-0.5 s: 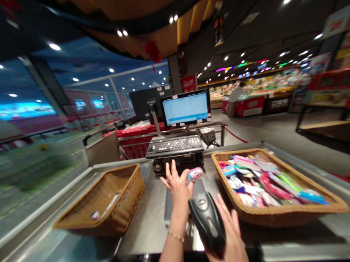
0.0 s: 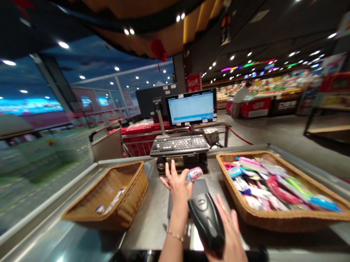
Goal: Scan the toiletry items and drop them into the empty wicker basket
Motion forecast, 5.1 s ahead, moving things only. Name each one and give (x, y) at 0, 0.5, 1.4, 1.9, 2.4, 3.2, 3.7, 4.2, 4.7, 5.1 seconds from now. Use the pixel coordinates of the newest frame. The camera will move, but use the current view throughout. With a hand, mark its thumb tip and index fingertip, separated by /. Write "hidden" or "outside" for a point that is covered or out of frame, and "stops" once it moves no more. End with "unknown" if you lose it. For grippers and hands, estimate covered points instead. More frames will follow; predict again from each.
black handheld barcode scanner: (207, 221) (203, 220) (189, 219) (182, 219) (173, 221) (165, 221) (157, 223) (150, 224) (145, 224) (140, 225)
pink and blue toothbrush pack: (191, 175) (188, 175) (177, 175) (170, 175) (163, 177) (156, 179) (150, 181) (145, 183) (139, 184) (134, 186)
left hand: (189, 182)/(189, 172) (186, 182)/(186, 172) (176, 182)/(175, 172) (169, 183)/(169, 172) (163, 184)/(162, 174) (156, 185)/(155, 176) (149, 188)/(148, 178) (144, 190)/(143, 179) (139, 190)/(137, 181) (134, 193)/(132, 183)
right hand: (207, 230)/(211, 201) (204, 230)/(206, 201) (190, 227)/(191, 200) (185, 231)/(184, 200) (176, 228)/(176, 199) (168, 227)/(168, 200) (159, 230)/(158, 204) (154, 230)/(152, 204) (149, 231)/(146, 204) (142, 233)/(141, 206)

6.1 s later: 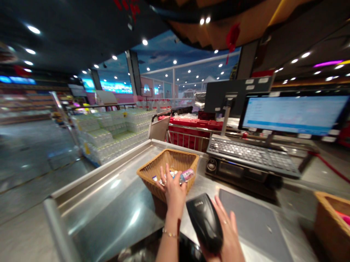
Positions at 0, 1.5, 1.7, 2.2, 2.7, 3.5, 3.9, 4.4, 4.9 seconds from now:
black handheld barcode scanner: (205, 222) (217, 226) (220, 227) (231, 232) (244, 237) (259, 244) (272, 251) (285, 260) outside
pink and blue toothbrush pack: (183, 178) (176, 176) stops
left hand: (184, 182)/(183, 173) (194, 184)/(192, 173) (197, 185)/(194, 173) (206, 188)/(204, 176) (216, 190)/(214, 177) (226, 192)/(225, 178) (237, 195)/(234, 181) (246, 200)/(244, 185) unknown
right hand: (201, 230)/(210, 202) (215, 235)/(221, 207) (218, 235)/(224, 207) (230, 243)/(235, 212) (244, 247)/(247, 217) (257, 254)/(261, 221) (270, 261)/(277, 229) outside/(290, 237) outside/(311, 246)

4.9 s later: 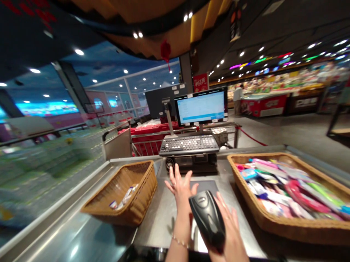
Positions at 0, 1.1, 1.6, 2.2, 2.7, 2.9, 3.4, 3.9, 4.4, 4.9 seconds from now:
black handheld barcode scanner: (208, 219) (227, 220) (238, 222) (256, 226) (271, 231) (278, 234) (288, 238) (299, 244) stops
right hand: (208, 228)/(210, 199) (226, 229)/(230, 201) (234, 230)/(242, 204) (248, 232)/(259, 206) (266, 236)/(278, 211) (274, 240)/(287, 212) (280, 242)/(296, 217) (292, 247)/(310, 223) stops

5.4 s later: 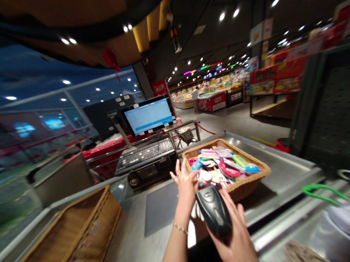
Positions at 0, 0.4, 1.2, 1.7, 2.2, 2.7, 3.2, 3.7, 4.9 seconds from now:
black handheld barcode scanner: (214, 213) (209, 213) (203, 215) (200, 215) (197, 215) (191, 217) (182, 222) (176, 225) (162, 233)
white, pink and pale yellow toiletry pack: (207, 176) (199, 176) (187, 177) (182, 177) (177, 177) (175, 177) (170, 178) (166, 179) (155, 184)
left hand: (199, 179)/(200, 173) (190, 182)/(191, 174) (176, 185)/(177, 178) (172, 185)/(173, 178) (168, 185)/(168, 179) (165, 185)/(165, 178) (160, 187)/(161, 180) (157, 188)/(157, 182) (144, 195)/(144, 187)
right hand: (212, 218)/(218, 193) (208, 217)/(212, 194) (203, 219)/(206, 194) (201, 219)/(203, 194) (199, 220)/(200, 196) (194, 224)/(194, 197) (187, 233)/(185, 201) (179, 237)/(178, 204) (166, 247)/(163, 211)

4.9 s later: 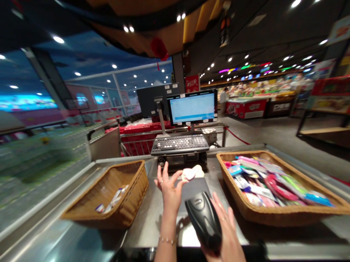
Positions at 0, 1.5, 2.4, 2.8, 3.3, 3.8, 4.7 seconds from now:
black handheld barcode scanner: (204, 221) (189, 219) (178, 220) (173, 222) (166, 223) (161, 224) (152, 225)
white, pink and pale yellow toiletry pack: (192, 173) (180, 173) (172, 173) (168, 174) (164, 175) (159, 177) (151, 179)
left hand: (181, 179)/(182, 172) (169, 180)/(170, 174) (161, 181)/(162, 174) (157, 182)/(158, 175) (153, 183)/(153, 176) (148, 185)/(149, 178) (140, 188)/(141, 181)
right hand: (206, 234)/(208, 201) (190, 231)/(192, 200) (180, 229)/(181, 197) (175, 230)/(176, 197) (168, 232)/(171, 198) (164, 231)/(166, 199) (154, 234)/(156, 202)

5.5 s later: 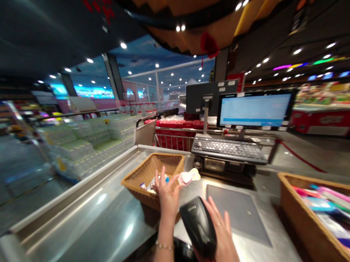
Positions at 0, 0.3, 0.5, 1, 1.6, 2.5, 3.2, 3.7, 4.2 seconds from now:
black handheld barcode scanner: (199, 226) (195, 225) (191, 224) (186, 223) (180, 223) (179, 224) (186, 225) (194, 227) (201, 228)
white, pink and pale yellow toiletry pack: (189, 176) (187, 176) (183, 176) (180, 176) (175, 178) (155, 182) stops
left hand: (177, 182)/(180, 176) (175, 182)/(177, 175) (172, 182)/(174, 176) (168, 182)/(169, 176) (162, 184)/(164, 177) (161, 186)/(162, 178) (169, 186)/(171, 178) (177, 186)/(179, 179) (183, 187)/(185, 180)
right hand: (198, 235)/(204, 203) (196, 235)/(200, 202) (194, 234)/(196, 202) (190, 232)/(192, 200) (182, 231)/(182, 200) (179, 232)/(180, 202) (187, 234)/(189, 202) (194, 236)/(198, 203) (200, 237)/(205, 205)

